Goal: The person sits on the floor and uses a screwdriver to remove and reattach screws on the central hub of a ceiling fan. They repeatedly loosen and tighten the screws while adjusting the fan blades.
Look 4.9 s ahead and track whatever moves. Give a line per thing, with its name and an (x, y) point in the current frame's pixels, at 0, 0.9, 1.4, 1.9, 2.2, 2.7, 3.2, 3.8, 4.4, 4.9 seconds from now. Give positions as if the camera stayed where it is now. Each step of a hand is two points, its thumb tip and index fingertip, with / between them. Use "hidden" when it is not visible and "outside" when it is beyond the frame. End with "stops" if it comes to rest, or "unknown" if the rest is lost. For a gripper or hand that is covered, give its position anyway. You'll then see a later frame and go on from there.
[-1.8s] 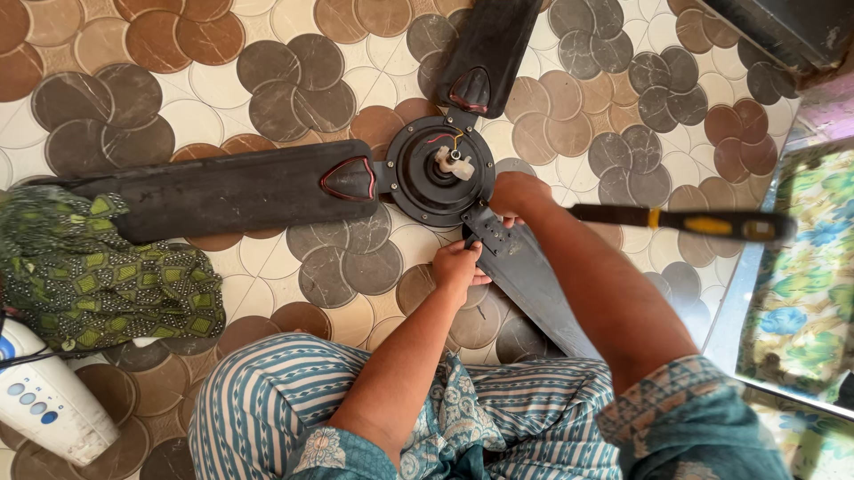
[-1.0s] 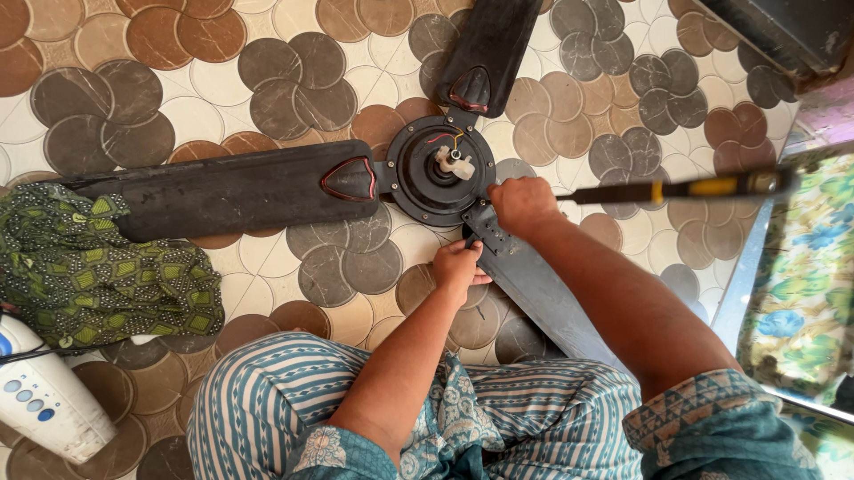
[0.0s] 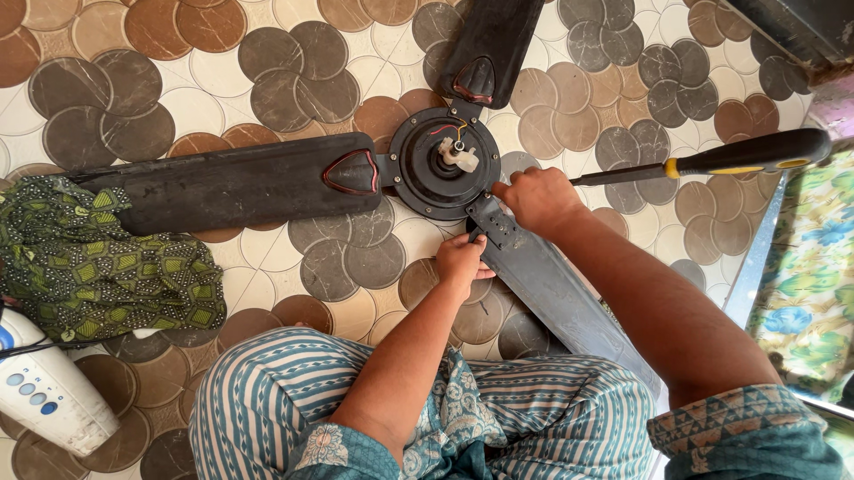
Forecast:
black and yellow screwdriver: (667, 168) (627, 202) (676, 227) (622, 317) (620, 323) (626, 327) (613, 331) (621, 324) (632, 309) (629, 303)
black three-blade ceiling fan: (444, 163) (442, 162) (442, 161) (440, 154) (448, 149) (455, 141) (458, 152) stops
left hand: (484, 237)/(486, 241) (483, 236)/(485, 238) (481, 234)/(483, 236) (478, 227)/(479, 229) (393, 228)/(390, 229) (440, 250)/(445, 242) (477, 207)/(485, 198) (477, 206)/(486, 201) (483, 212)/(483, 204) (487, 209)/(477, 208)
right hand: (518, 204)/(500, 193) (510, 210)/(509, 205) (525, 210)/(519, 203) (539, 256)/(530, 238) (541, 267)/(536, 247) (539, 272)/(535, 250) (544, 270)/(545, 247) (540, 263)/(535, 238) (534, 249)/(526, 226) (524, 230)/(519, 217)

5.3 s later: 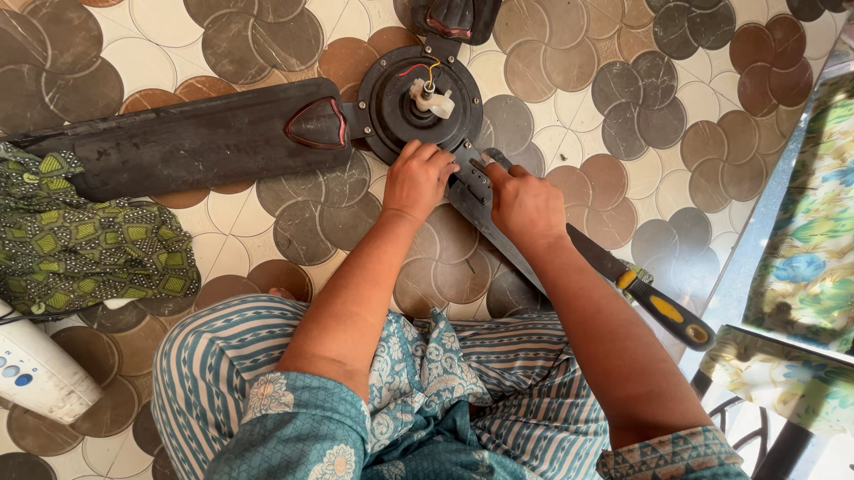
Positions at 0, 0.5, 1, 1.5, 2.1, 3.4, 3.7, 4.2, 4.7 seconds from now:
black and yellow screwdriver: (606, 261) (614, 246) (609, 243) (612, 243) (616, 236) (641, 151) (619, 139) (680, 159) (611, 166)
black three-blade ceiling fan: (420, 105) (422, 108) (423, 107) (423, 106) (423, 106) (428, 109) (429, 107) (431, 102) (426, 80)
left hand: (455, 167)/(451, 159) (451, 165)/(451, 155) (450, 170)/(454, 159) (450, 167)/(447, 164) (451, 169)/(453, 160) (454, 168)/(453, 161) (451, 168)/(450, 164) (456, 171)/(453, 158) (528, 170)/(544, 160)
right hand: (497, 184)/(489, 166) (496, 182)/(486, 172) (490, 183)/(482, 175) (494, 183)/(484, 175) (491, 180)/(481, 172) (481, 175)/(469, 161) (470, 176)/(472, 174) (516, 160)/(508, 152) (615, 190)/(615, 170)

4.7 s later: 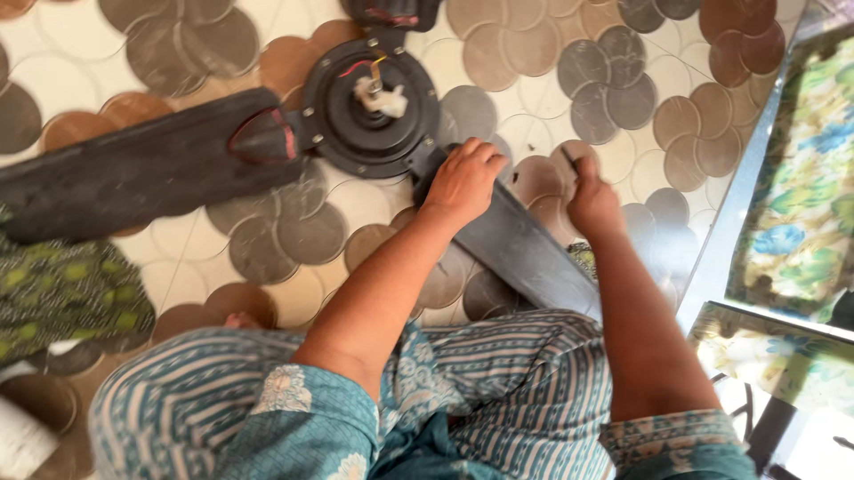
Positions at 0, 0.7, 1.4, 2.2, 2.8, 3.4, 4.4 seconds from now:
black and yellow screwdriver: (572, 161) (626, 257) (623, 264) (624, 267) (613, 256) (593, 231) (616, 157)
small metal screw: hidden hidden (526, 180) (411, 138) (422, 149) (417, 153) (408, 158)
left hand: (487, 174)/(503, 162) (534, 177)/(527, 177) (519, 177)/(523, 164) (412, 138)/(410, 120) (421, 153)/(417, 143) (418, 161)/(410, 132) (419, 164)/(401, 137)
right hand: (578, 185)/(577, 165) (572, 183)/(577, 169) (539, 234)/(535, 225) (543, 214)/(548, 206) (527, 210)/(532, 193) (499, 177)/(500, 168) (462, 168)/(451, 158)

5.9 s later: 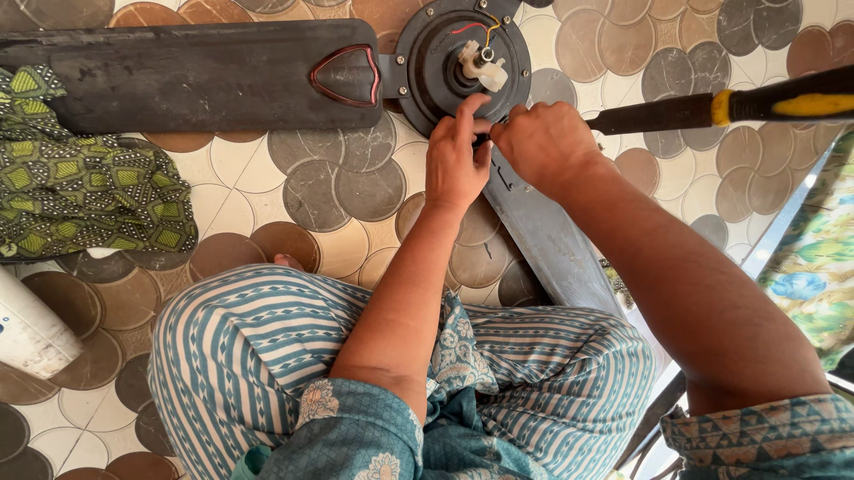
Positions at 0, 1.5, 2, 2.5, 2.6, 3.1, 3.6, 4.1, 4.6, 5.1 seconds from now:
black and yellow screwdriver: (701, 111) (651, 54) (627, 70) (504, 47) (538, 51) (632, 37) (707, 58) (706, 55) (690, 90) (674, 66)
black three-blade ceiling fan: (463, 69) (461, 61) (468, 68) (480, 64) (475, 66) (487, 77) stops
left hand: (488, 147)/(484, 100) (485, 131)/(489, 113) (497, 137)/(501, 116) (498, 121)/(510, 113) (495, 122)/(510, 115) (678, 57)/(648, 60) (819, 58)/(742, 103) outside/(792, 81) outside/(773, 145) (843, 73)/(710, 124)
right hand: (519, 146)/(516, 141) (516, 162)/(512, 150) (518, 136)/(527, 118) (544, 139)/(603, 50) (540, 120)/(598, 40) (541, 106)/(561, 90) (538, 91)/(561, 85) (548, 115)/(559, 96) (550, 112)/(567, 92) (542, 138)/(552, 127)

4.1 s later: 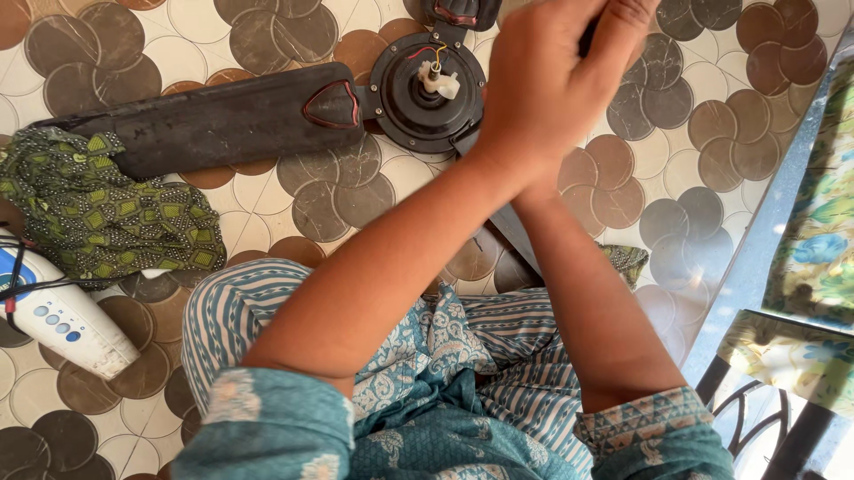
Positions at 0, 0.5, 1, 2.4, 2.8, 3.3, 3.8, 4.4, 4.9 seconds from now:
black and yellow screwdriver: (587, 40) (580, 72) (562, 55) (557, 118) (531, 134) (617, 168) (659, 168) (650, 145) (656, 131)
left hand: outside/(625, 44) (685, 26)/(622, 101) (653, 29)/(581, 95) (656, 65)/(599, 117) (632, 101)/(562, 137) (595, 116)/(619, 82) (475, 162)/(463, 156) (477, 163)/(459, 156) (482, 167)/(462, 164)
right hand: (491, 120)/(499, 102) (491, 117)/(504, 98) (487, 141)/(494, 129) (490, 135)/(501, 131) (481, 155)/(502, 171) (509, 175)/(509, 152) (539, 157)/(509, 134) (517, 157)/(516, 142) (507, 149)/(514, 147)

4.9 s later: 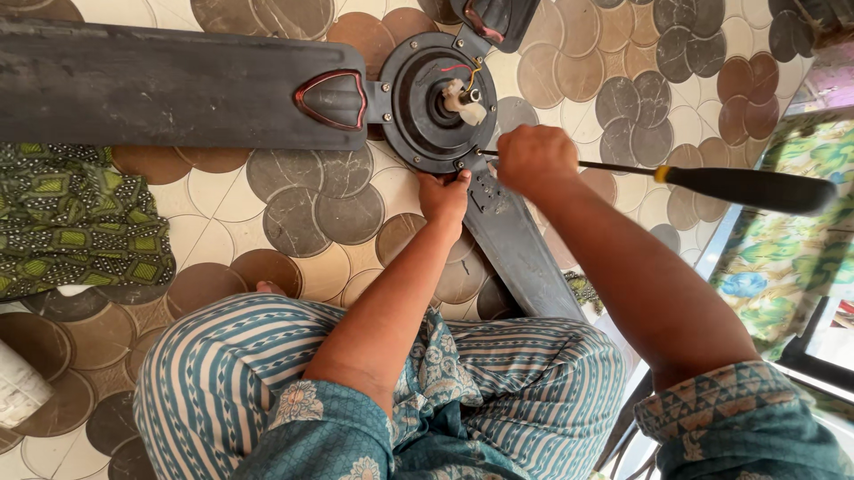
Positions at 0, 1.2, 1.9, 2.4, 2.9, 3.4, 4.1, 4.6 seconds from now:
black and yellow screwdriver: (658, 173) (670, 203) (665, 214) (670, 209) (691, 181) (683, 183) (677, 173) (670, 190)
right hand: (508, 164)/(513, 162) (502, 165)/(510, 163) (500, 160)/(506, 146) (506, 168)/(505, 157) (496, 141)/(497, 158) (519, 161)/(507, 153) (511, 164)/(506, 153) (505, 163)/(505, 152)

